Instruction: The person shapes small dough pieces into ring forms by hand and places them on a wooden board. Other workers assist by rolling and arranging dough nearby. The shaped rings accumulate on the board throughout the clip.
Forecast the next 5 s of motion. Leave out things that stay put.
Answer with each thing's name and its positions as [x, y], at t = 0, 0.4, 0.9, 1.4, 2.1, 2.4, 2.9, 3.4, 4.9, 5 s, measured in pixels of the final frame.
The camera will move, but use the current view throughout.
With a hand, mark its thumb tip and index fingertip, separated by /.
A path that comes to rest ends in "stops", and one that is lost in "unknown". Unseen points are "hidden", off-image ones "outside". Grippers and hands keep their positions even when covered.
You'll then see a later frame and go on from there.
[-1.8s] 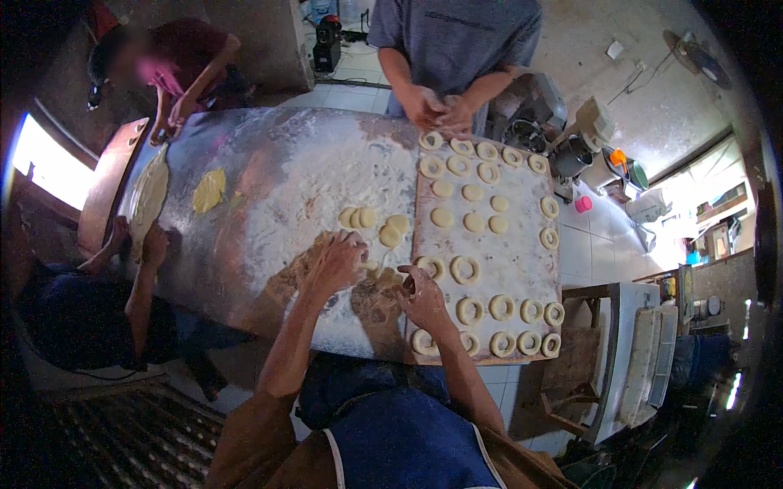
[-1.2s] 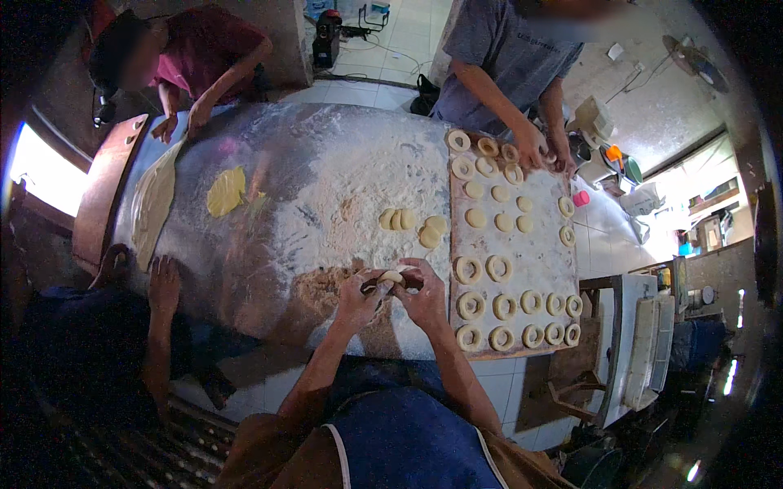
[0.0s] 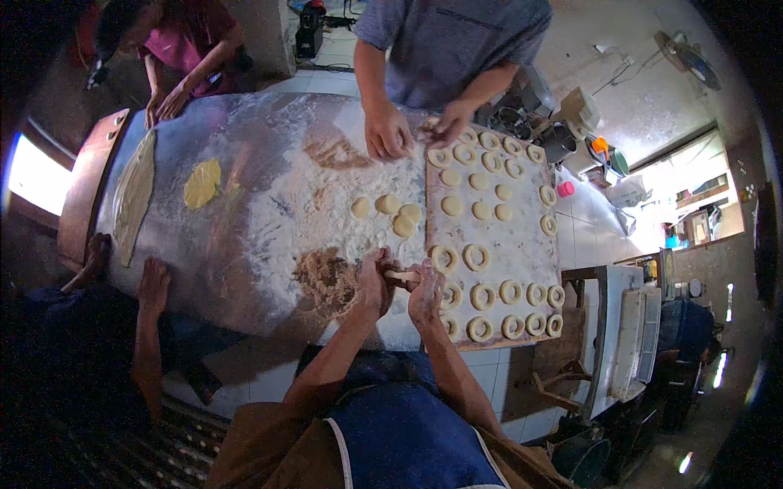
small pale dough piece: [401, 276] [443, 276] [501, 280] [507, 261] stops
small pale dough piece: [404, 226] [404, 226] [404, 226] [404, 226] [409, 237] [399, 257] [379, 269] hidden [535, 278] [541, 266]
left hand: [381, 252]/[389, 259] [427, 260]/[427, 259] [482, 256]/[490, 260] [494, 250]/[488, 238] [407, 238]/[396, 223] [397, 255]/[395, 248] [373, 271]/[379, 256] [382, 261]/[387, 264] [532, 257]/[524, 264] [527, 247]/[520, 250]
right hand: [422, 261]/[402, 270] [448, 267]/[441, 280] [504, 274]/[493, 278] [515, 275]/[525, 258] [461, 276]/[464, 260] [399, 267]/[401, 250] [381, 277]/[379, 247] [408, 258]/[396, 274] [534, 274]/[528, 275] [534, 270]/[538, 265]

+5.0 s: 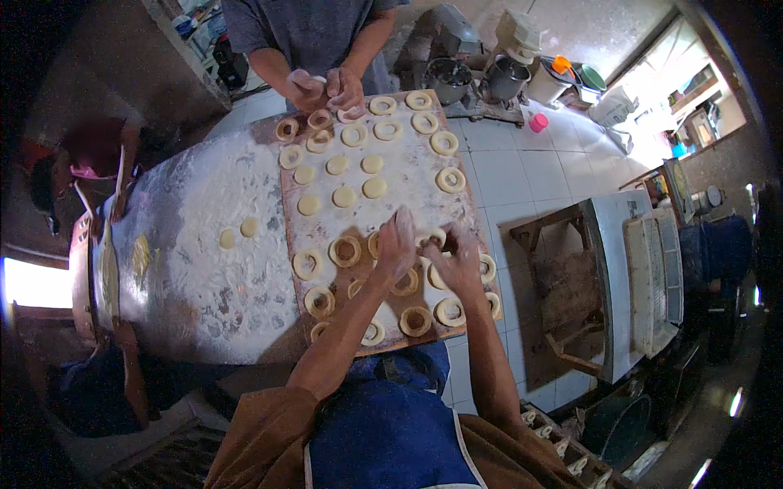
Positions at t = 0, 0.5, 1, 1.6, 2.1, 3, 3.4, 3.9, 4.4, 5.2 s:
small pale dough piece: [250, 226] [250, 226] [258, 223] [248, 280] [252, 294] [351, 273] [397, 262] [456, 252] [456, 226] [462, 229]
small pale dough piece: [374, 187] [374, 187] [374, 187] [374, 187] [374, 187] [374, 187] [374, 187] [374, 187] [374, 187] [363, 211]
small pale dough piece: [344, 197] [344, 197] [344, 197] [344, 197] [344, 197] [344, 197] [344, 197] [344, 197] [344, 197] [276, 258]
left hand: [408, 221]/[406, 225] [410, 226]/[399, 215] [249, 233]/[243, 225] [241, 284]/[246, 276] [245, 300]/[243, 277] [333, 251]/[344, 250] [385, 238]/[395, 243] [438, 221]/[441, 236] [446, 220]/[440, 207] [277, 260]/[265, 256]
right hand: [429, 246]/[435, 237] [434, 240]/[446, 219] [362, 268]/[366, 247] [251, 285]/[259, 264] [260, 270]/[261, 273] [349, 260]/[351, 273] [405, 253]/[403, 268] [463, 247]/[461, 252] [471, 237]/[485, 217] [360, 218]/[361, 207]

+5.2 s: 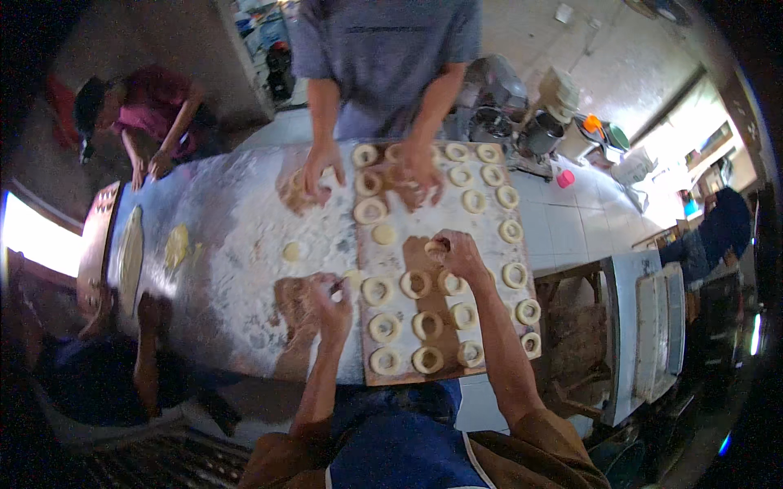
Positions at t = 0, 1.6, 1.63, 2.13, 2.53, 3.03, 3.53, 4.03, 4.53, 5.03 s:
small pale dough piece: [436, 248] hidden hidden [439, 295] [487, 287] [494, 258] [486, 236] stops
small pale dough piece: [351, 279] [283, 301] [283, 301] [283, 301] [283, 301] [283, 301] [283, 301] [283, 301] [308, 305] [302, 317]
left hand: [350, 281]/[337, 275] [345, 295]/[351, 292] [349, 292]/[358, 292] [418, 274]/[425, 283] [473, 264]/[475, 267] [484, 239]/[475, 239] [478, 233]/[466, 226] [308, 313]/[296, 308] [298, 312]/[297, 302] [298, 318]/[293, 308]
right hand: [431, 253]/[432, 243] [371, 290]/[363, 305] [374, 288]/[368, 303] [446, 277]/[438, 302] [497, 278]/[485, 286] [487, 257]/[486, 253] [481, 267]/[494, 244] [471, 317]/[472, 304] [318, 315]/[317, 299] [302, 325]/[300, 291]

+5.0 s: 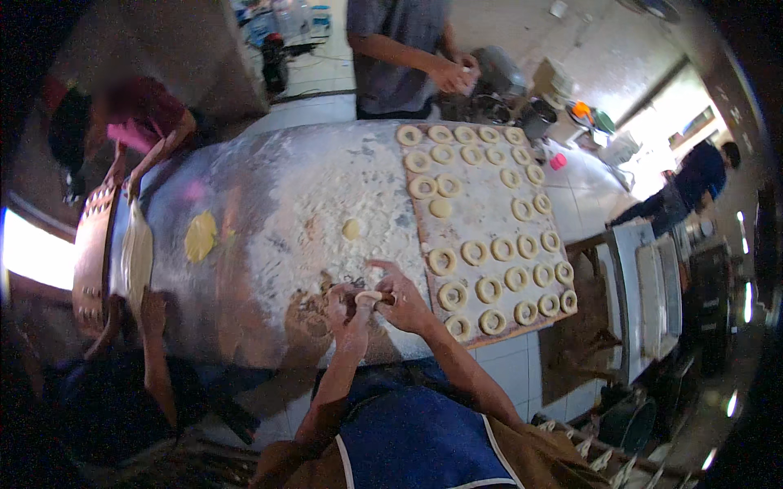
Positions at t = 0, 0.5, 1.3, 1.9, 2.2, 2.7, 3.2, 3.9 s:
small pale dough piece: [368, 297] [398, 287] [459, 261] [499, 212] stops
small pale dough piece: [352, 229] [352, 229] [352, 229] [352, 229] [352, 229] [338, 230] [387, 272] [389, 282]
left hand: [364, 298]/[356, 289] [382, 279]/[381, 273] [430, 242]/[443, 248] [479, 203]/[471, 201] [473, 220]/[468, 212] [350, 241]/[334, 226] [382, 280]/[378, 272] [369, 280]/[368, 271]
right hand: [376, 303]/[372, 267] [407, 270]/[398, 283] [476, 245]/[465, 260] [506, 215]/[507, 212] [512, 248]/[524, 223] [504, 290]/[502, 275] [390, 279]/[389, 260] [407, 260]/[397, 282]

